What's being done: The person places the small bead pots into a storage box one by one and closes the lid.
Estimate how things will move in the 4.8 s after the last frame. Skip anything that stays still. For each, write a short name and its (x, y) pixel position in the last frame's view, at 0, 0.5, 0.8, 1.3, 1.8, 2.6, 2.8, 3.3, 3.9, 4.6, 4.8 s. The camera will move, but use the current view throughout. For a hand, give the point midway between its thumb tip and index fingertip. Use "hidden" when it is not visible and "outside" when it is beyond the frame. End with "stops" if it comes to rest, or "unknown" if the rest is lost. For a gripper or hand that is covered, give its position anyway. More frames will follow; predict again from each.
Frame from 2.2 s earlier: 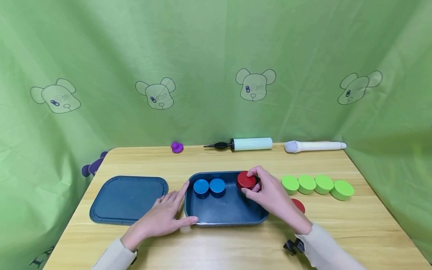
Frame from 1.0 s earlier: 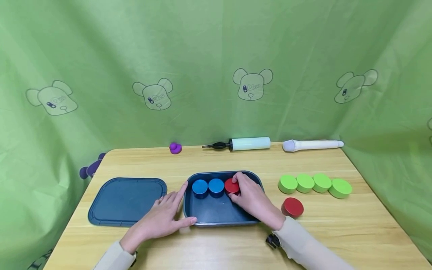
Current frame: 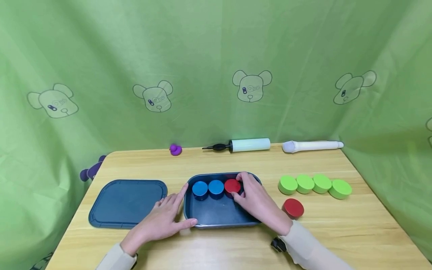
red round bead pot: (293, 208) (293, 208) (293, 208) (293, 208) (295, 209) (295, 208) (295, 206) (292, 200) (279, 189) (257, 187) (253, 189)
right hand: (244, 186) (256, 185) (272, 185) (295, 194) (302, 206) (302, 209) (302, 207) (300, 200) (288, 190) (264, 188) (261, 191)

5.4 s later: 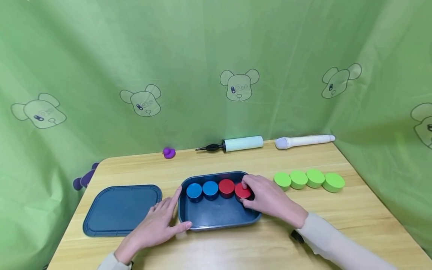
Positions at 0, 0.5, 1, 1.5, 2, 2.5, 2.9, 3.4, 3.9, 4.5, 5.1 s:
right hand: (255, 194) (253, 193) (255, 190) (254, 188) (262, 181) (284, 176) (305, 173) (323, 170) (333, 174) (339, 179) (339, 180)

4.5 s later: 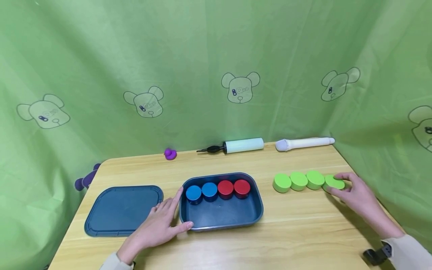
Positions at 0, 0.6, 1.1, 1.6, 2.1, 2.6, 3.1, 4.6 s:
green round bead pot: (334, 184) (334, 184) (336, 181) (338, 175) (325, 174) (307, 174) (284, 174) (228, 194)
right hand: (339, 181) (339, 182) (343, 179) (343, 174) (333, 173) (315, 174) (292, 175) (237, 193)

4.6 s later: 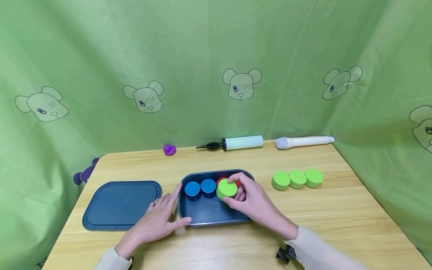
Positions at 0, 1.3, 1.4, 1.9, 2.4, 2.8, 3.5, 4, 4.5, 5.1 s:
green round bead pot: (227, 191) (196, 206) (196, 206) (192, 207) stops
right hand: (236, 190) (206, 206) (207, 207) (205, 210) (207, 206) (215, 200) (243, 190) (264, 185) (287, 181) (317, 175)

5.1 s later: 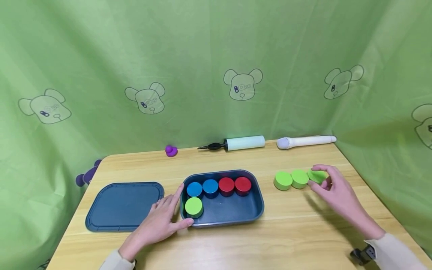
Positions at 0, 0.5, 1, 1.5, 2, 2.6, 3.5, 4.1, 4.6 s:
green round bead pot: (317, 178) (317, 177) (316, 176) (317, 176) (317, 172) (290, 172) (240, 192) (220, 203) (215, 206)
right hand: (320, 174) (324, 180) (324, 179) (325, 178) (322, 173) (299, 174) (250, 194) (231, 205) (225, 208)

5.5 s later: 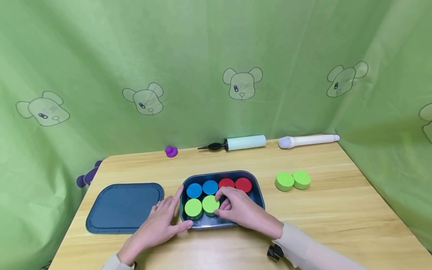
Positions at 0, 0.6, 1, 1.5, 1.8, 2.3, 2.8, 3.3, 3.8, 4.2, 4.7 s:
green round bead pot: (301, 180) (301, 180) (301, 180) (301, 180) (301, 180) (301, 180) (303, 180) (302, 178) (308, 177) (308, 173) (298, 174)
right hand: (225, 205) (232, 198) (248, 194) (266, 185) (279, 182) (304, 177) (308, 180) (308, 180) (315, 175) (315, 173) (307, 173)

